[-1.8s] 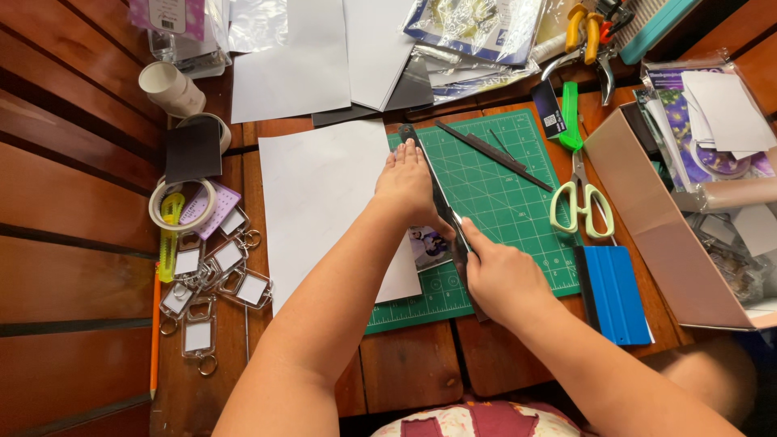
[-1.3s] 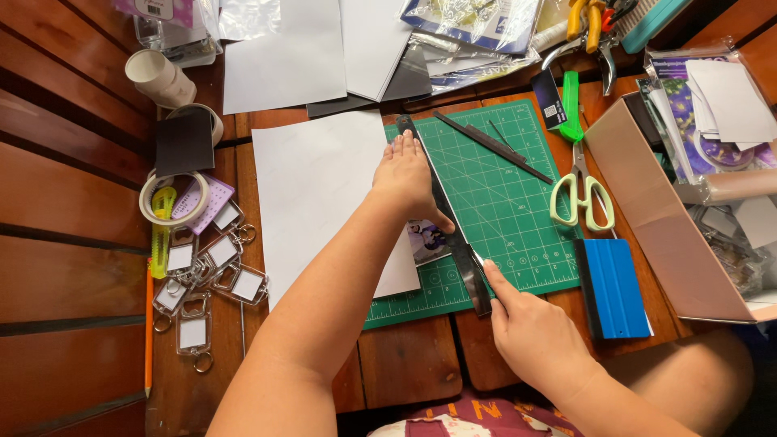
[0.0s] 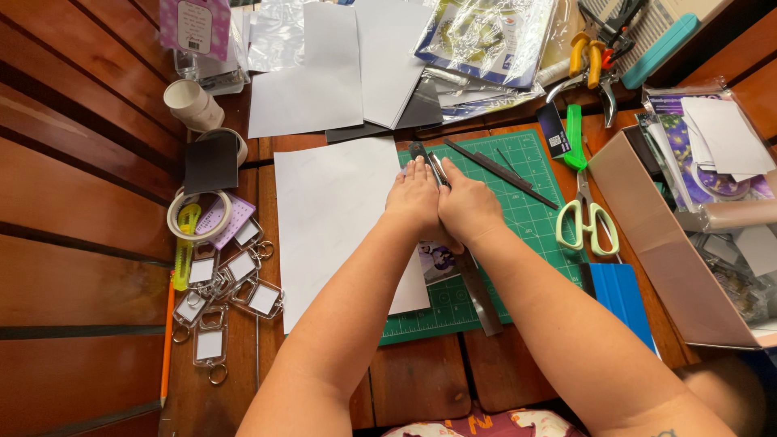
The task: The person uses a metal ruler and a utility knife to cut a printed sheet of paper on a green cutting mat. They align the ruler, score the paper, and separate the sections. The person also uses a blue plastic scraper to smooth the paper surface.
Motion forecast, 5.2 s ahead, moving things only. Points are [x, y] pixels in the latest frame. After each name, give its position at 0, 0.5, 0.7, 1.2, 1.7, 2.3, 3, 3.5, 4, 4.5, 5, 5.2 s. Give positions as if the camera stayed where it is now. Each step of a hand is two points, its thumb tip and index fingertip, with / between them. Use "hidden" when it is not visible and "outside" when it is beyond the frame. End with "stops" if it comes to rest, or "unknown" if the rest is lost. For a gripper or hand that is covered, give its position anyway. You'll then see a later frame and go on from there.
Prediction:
metal ruler: [463, 252] [463, 254] [463, 256] [463, 258] [452, 236] stops
black and blue utility knife: [442, 177] [435, 177] [435, 179] [439, 184] [449, 211] [474, 261] [495, 303] [523, 231] [471, 201] [506, 163] [503, 214] [487, 266]
thin trimmed paper strip: hidden hidden hidden hidden hidden hidden hidden [454, 211] [450, 213] [476, 160] [497, 171] [497, 171]
left hand: [454, 201]/[430, 166] [451, 198]/[432, 165] [452, 200]/[432, 166] [448, 202]/[428, 166] [453, 240]/[426, 166] [466, 255]/[427, 167] unknown
right hand: [443, 189]/[443, 163] [440, 189]/[438, 163] [442, 189]/[438, 164] [448, 197]/[441, 172] [461, 226]/[454, 198] [486, 282]/[476, 247] [504, 333]/[496, 284] [518, 256]/[522, 238] [465, 236]/[469, 228] [514, 187]/[515, 175] [485, 243]/[506, 226] [477, 298]/[493, 252]

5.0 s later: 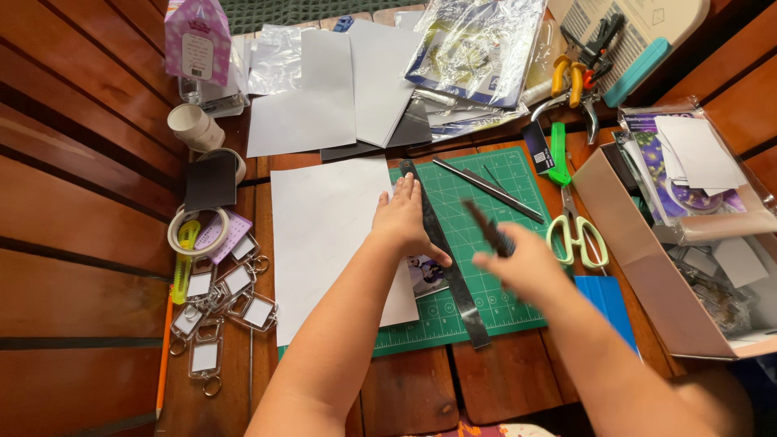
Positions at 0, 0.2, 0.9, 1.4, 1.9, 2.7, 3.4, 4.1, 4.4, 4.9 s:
metal ruler: [443, 250] [444, 248] [444, 251] [516, 245] [510, 241] stops
black and blue utility knife: [489, 229] [476, 279] [472, 281] [546, 284] stops
white paper sheet: [340, 243] [340, 243] [342, 249] [348, 253] [356, 252] [384, 221] [378, 252] [383, 253] [391, 226] [402, 245]
printed photo sheet: [426, 272] [426, 272] [426, 272] [426, 272] [426, 272] [426, 272] [426, 272] [447, 292] [461, 217] [360, 309]
left hand: [454, 269]/[415, 184] [451, 268]/[419, 179] [412, 224]/[375, 195] [393, 218]/[356, 186] [352, 228]/[286, 210] [347, 160]/[351, 152] [391, 220]/[377, 186] [391, 214]/[383, 187] [367, 180]/[353, 173] [339, 229]/[326, 231]
right hand: [472, 257]/[493, 241] [465, 311]/[481, 266] [477, 314]/[480, 291] [517, 303]/[529, 289] [512, 309]/[521, 290] stops

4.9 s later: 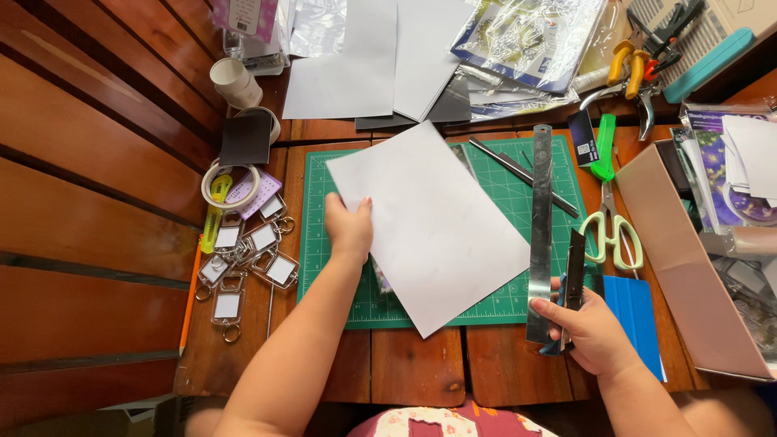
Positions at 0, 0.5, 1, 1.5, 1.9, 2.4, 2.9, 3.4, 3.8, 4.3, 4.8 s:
metal ruler: [541, 232] [541, 228] [531, 233] [517, 210] [473, 217] [469, 211] stops
black and blue utility knife: [573, 278] [572, 278] [567, 280] [549, 257] [518, 239] [514, 261] [509, 275] stops
white paper sheet: [427, 225] [422, 234] [391, 241] stops
printed photo sheet: [384, 279] [385, 293] [466, 214] stops
left hand: [367, 201]/[354, 201] [345, 210]/[340, 216] [333, 206]/[299, 197] [460, 199]/[449, 173] [435, 181]/[424, 162] [468, 205]/[439, 164] [470, 204]/[441, 161] [469, 210]/[443, 160] [476, 218]/[442, 157] [477, 218]/[440, 155] unknown
right hand: [537, 303]/[546, 285] [537, 302]/[546, 286] [530, 304]/[539, 285] [524, 281]/[531, 258] [502, 277]/[503, 244] [501, 298]/[516, 253] [506, 299]/[507, 266] [502, 300]/[506, 266] [504, 294]/[508, 261] stops

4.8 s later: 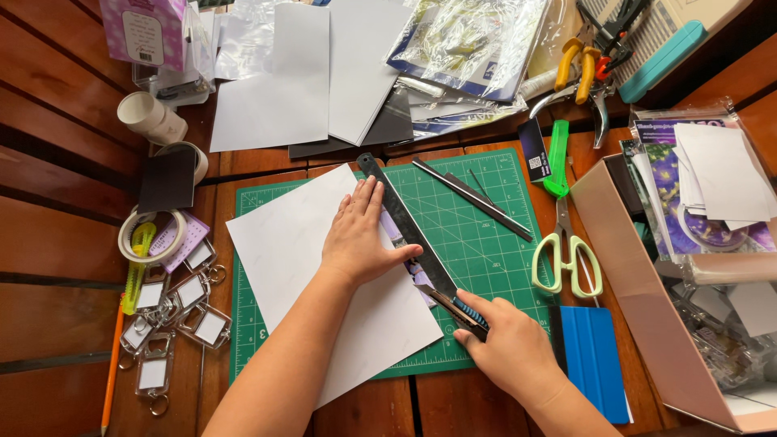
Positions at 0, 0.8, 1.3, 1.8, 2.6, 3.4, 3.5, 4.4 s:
black and blue utility knife: [461, 311] [460, 328] stops
right hand: [458, 334]/[459, 292] [463, 345]/[465, 305] stops

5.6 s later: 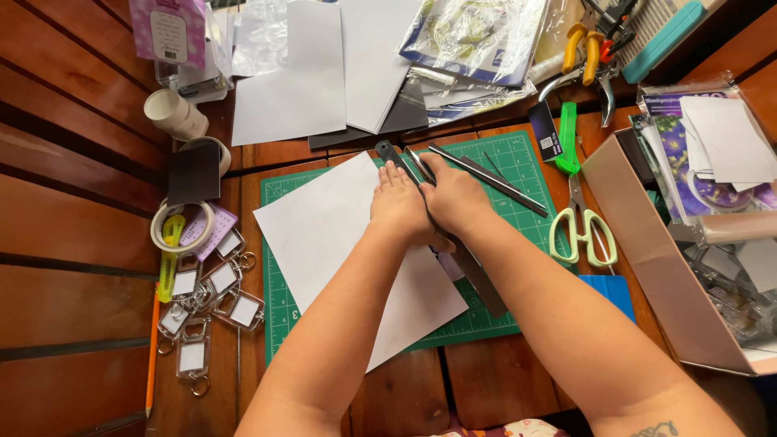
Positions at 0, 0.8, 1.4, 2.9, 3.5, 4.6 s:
black and blue utility knife: [424, 170] [417, 177] [421, 185] [494, 282] [520, 305] [412, 175]
left hand: [455, 251]/[398, 171] [431, 198]/[403, 169] [435, 209]/[402, 169] [459, 253]/[401, 169] [458, 254]/[398, 167] [429, 197]/[402, 168]
right hand: [424, 186]/[423, 160] [425, 189]/[415, 164] [430, 199]/[419, 175] [508, 308]/[492, 272] [526, 324]/[512, 282] [421, 187]/[412, 163]

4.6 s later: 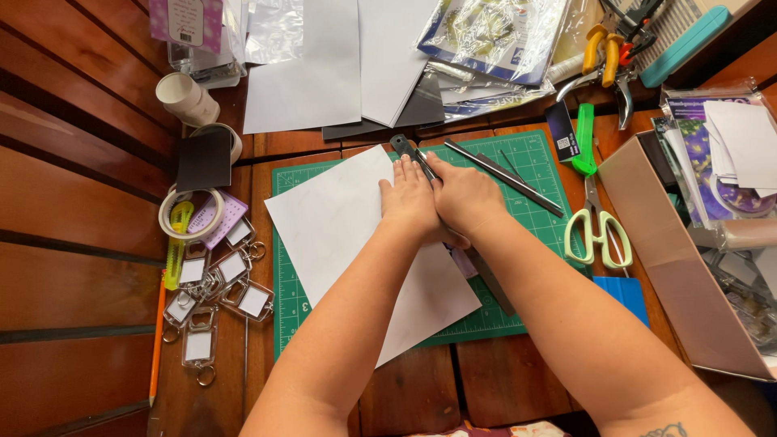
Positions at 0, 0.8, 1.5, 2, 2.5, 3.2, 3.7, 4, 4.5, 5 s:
metal ruler: [458, 240] [461, 236] [455, 220] [454, 221] [457, 221] [456, 223] [460, 241] [461, 240] [455, 226] hidden
black and blue utility knife: [427, 170] [438, 183] [469, 226] [507, 277] [521, 294] [461, 173] [433, 171] [429, 170] [448, 198] [485, 251]
left hand: [449, 191]/[421, 162] [465, 240]/[417, 163] [472, 246]/[416, 162] [474, 248]/[415, 163] [472, 250]/[413, 160] [470, 250]/[413, 164] [464, 237]/[415, 162] [453, 198]/[419, 161] [460, 238]/[414, 163] unknown
right hand: [436, 182]/[428, 158] [451, 190]/[437, 168] [485, 240]/[469, 213] [521, 298]/[505, 263] [532, 320]/[516, 277] [466, 194]/[460, 164] [440, 183]/[436, 162] [439, 180]/[431, 159] [462, 208]/[447, 184] [502, 272]/[487, 240]

